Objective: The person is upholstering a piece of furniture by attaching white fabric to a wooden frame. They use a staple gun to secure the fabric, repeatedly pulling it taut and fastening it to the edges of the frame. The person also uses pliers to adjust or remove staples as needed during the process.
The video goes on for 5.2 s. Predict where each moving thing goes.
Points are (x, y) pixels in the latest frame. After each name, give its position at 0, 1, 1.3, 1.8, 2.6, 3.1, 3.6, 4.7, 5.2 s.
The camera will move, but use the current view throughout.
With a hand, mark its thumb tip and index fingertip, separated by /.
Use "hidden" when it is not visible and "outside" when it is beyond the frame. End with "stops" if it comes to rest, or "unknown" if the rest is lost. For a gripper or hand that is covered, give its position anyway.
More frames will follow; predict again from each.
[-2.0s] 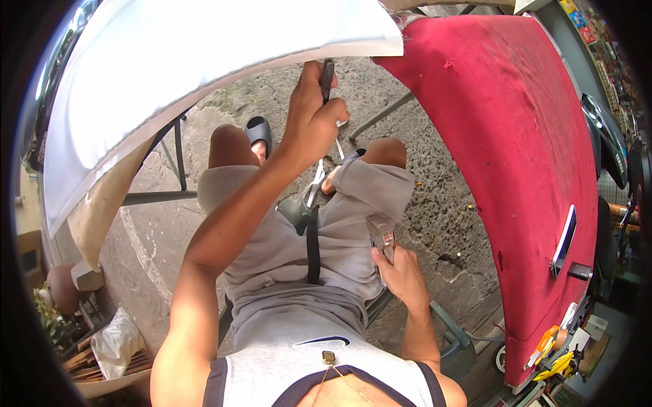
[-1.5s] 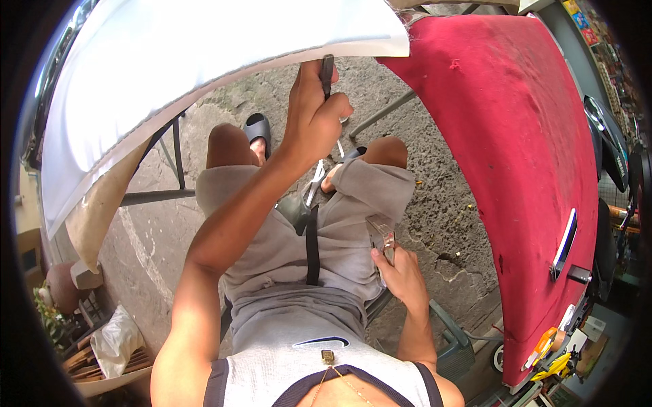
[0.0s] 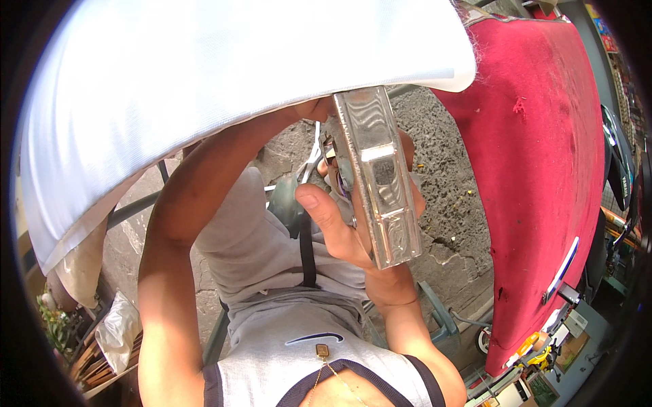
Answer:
chrome staple gun: (375, 175) (381, 174) (402, 173) (389, 236) (375, 246) (385, 248) (404, 199) (384, 159) (377, 206)
dark pliers with red handles: hidden hidden (329, 78) (351, 72) (343, 69) (338, 65) (334, 62) hidden (358, 56)
white fabric-covered frame: (204, 61) (211, 56) (185, 37) (167, 26) (183, 41) (192, 40) (186, 48) (203, 48) (184, 25)
left hand: (351, 75)/(363, 60) (350, 74)/(362, 60) (339, 82)/(348, 62) (366, 97)/(351, 86) (354, 67)/(365, 50) (353, 61)/(366, 46) (354, 59)/(363, 48) (353, 58)/(364, 43) (364, 72)/(370, 55)
right hand: (302, 190)/(330, 167) (315, 169)/(346, 157) (359, 198)/(371, 196) (380, 251)/(391, 249) (373, 261)/(385, 248) (384, 268)/(393, 259) (336, 221)/(368, 184) (338, 154)/(349, 149) (370, 240)/(384, 233)

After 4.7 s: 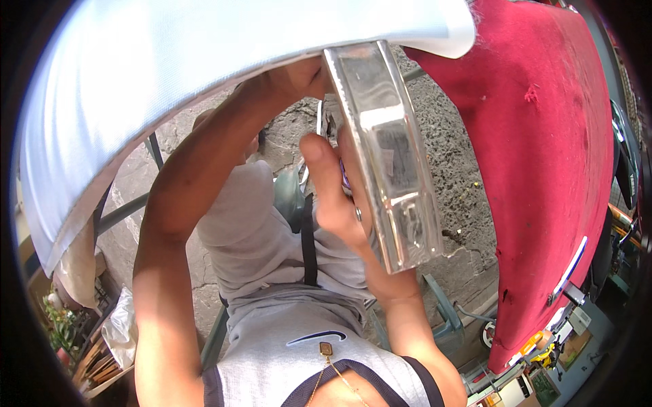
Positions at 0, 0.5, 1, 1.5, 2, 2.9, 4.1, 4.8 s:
chrome staple gun: (381, 153) (375, 202) (371, 237) (363, 228) (366, 231) (385, 148) (384, 228) (376, 220)
dark pliers with red handles: hidden (351, 41) (353, 55) (351, 53) (348, 53) hidden (361, 41) (354, 44)
white fabric-covered frame: (194, 41) (167, 20) (164, 20) (192, 29) (200, 28) (205, 34) (159, 8) (187, 19)
left hand: (350, 45)/(361, 29) (359, 59)/(365, 40) (364, 84)/(349, 77) (359, 52)/(372, 33) (360, 47)/(376, 33) (358, 50)/(367, 42) (374, 70)/(358, 60) (365, 46)/(379, 25)
right hand: (332, 146)/(343, 142) (366, 238)/(383, 230) (369, 254)/(383, 247) (361, 249)/(378, 246) (364, 249)/(381, 246) (320, 165)/(350, 142) (382, 248)/(398, 238) (368, 251)/(384, 228)

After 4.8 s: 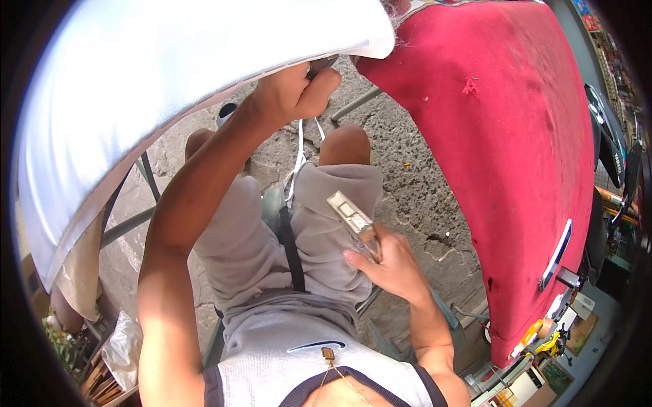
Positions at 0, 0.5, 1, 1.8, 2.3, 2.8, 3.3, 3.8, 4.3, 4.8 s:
chrome staple gun: (354, 224) (365, 139) (367, 137) (362, 135) (362, 244) (355, 237) (372, 137) (370, 135) (368, 133) (393, 151)
dark pliers with red handles: (319, 66) hidden hidden hidden (338, 50) (327, 69) hidden hidden hidden (329, 61)
white fabric-covered frame: (178, 51) (187, 52) (191, 51) (187, 45) (162, 33) (177, 39) (191, 42) (200, 41) (200, 48) (164, 34)
left hand: (329, 67)/(339, 47) (334, 64)/(345, 47) (335, 62)/(348, 46) (329, 66)/(343, 45) (351, 76)/(339, 64) (335, 82)/(331, 76) (337, 63)/(353, 42) (339, 61)/(353, 43) (333, 69)/(343, 50) (339, 77)/(343, 56)
right hand: (349, 253)/(364, 232) (310, 166)/(337, 141) (319, 155)/(341, 138) (315, 162)/(333, 142) (361, 259)/(371, 251) (350, 258)/(365, 247) (316, 162)/(346, 137) (319, 157)/(343, 135) (323, 150)/(333, 130) (339, 163)/(349, 146)

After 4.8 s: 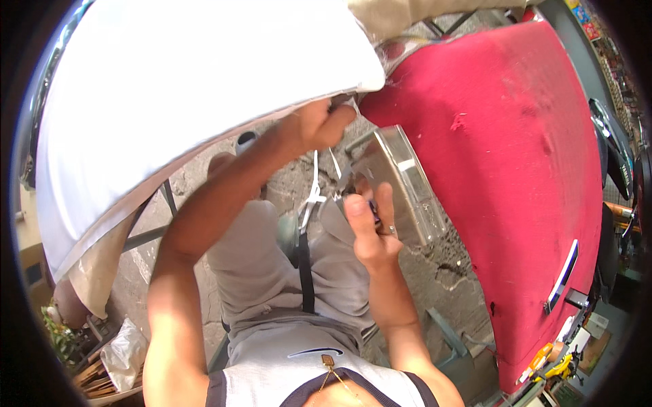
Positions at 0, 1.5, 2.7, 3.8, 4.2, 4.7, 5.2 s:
chrome staple gun: (395, 183) (329, 174) (342, 178) (411, 204) (538, 112) (540, 166) (540, 166)
dark pliers with red handles: (339, 101) (66, 263) (96, 301) (98, 309) (72, 295) (97, 315) (106, 317)
white fabric-covered frame: (194, 66) (137, 47) (160, 60) (148, 84) (131, 93) (82, 155) (84, 165)
left hand: (349, 115)/(351, 96) (51, 248)/(56, 254) (78, 289)/(86, 274) (84, 291)/(95, 296) (71, 276)/(80, 295) (93, 297)/(101, 303) (101, 305)/(103, 289)
right hand: (347, 193)/(357, 178) (318, 164)/(323, 172) (332, 163)/(335, 171) (365, 243)/(393, 205) (530, 116)/(550, 125) (209, 156)/(222, 177) (212, 117)/(217, 155)

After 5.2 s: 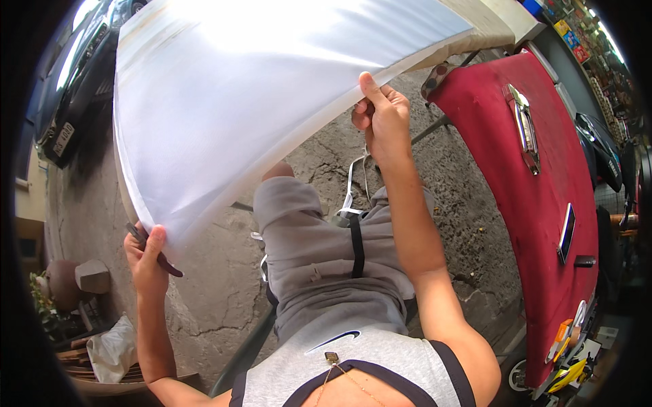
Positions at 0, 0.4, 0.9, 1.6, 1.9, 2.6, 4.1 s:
dark pliers with red handles: (152, 249) (159, 254) (164, 261) (138, 251) (162, 125) (178, 96) (280, 101)
white fabric-covered frame: (255, 66) (259, 73) (247, 100) (220, 134) (243, 120) (250, 121) (330, 21)
left hand: (154, 229)/(160, 218) (160, 235)/(167, 215) (175, 246)/(180, 248) (145, 226)/(152, 234) (172, 125)/(168, 110) (185, 100)/(173, 91) (293, 102)/(308, 74)
right hand: (366, 75)/(360, 97) (371, 83)/(363, 105) (368, 93)/(353, 118) (183, 246)/(190, 254) (181, 244)/(188, 257) (180, 264)/(194, 280) (178, 277)/(182, 275)

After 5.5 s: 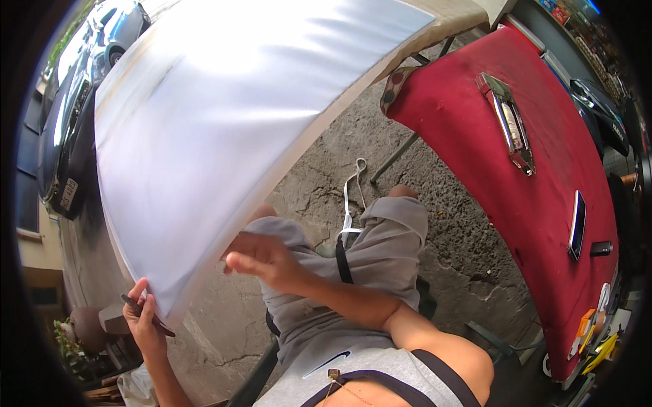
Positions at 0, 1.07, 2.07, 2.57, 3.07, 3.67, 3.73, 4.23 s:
dark pliers with red handles: (146, 314) (265, 289) (407, 161) (437, 113) (373, 84) (349, 94) (351, 135) (316, 243)
white fabric-covered frame: (229, 97) (228, 117) (234, 98) (215, 94) (179, 107) (188, 122) (192, 138) (229, 151)
left hand: (149, 297)/(141, 278) (284, 264)/(301, 267) (205, 201)/(218, 191) (97, 262)/(105, 266) (107, 261)/(112, 257) (110, 263)/(113, 251) (108, 264)/(110, 252) (88, 241)/(98, 236)
right hand: (228, 261)/(217, 255) (292, 315)/(291, 292) (388, 177)/(376, 199) (441, 106)/(411, 124) (370, 86)/(357, 104) (303, 153)/(307, 155) (304, 192)/(308, 189) (306, 275)/(331, 279)

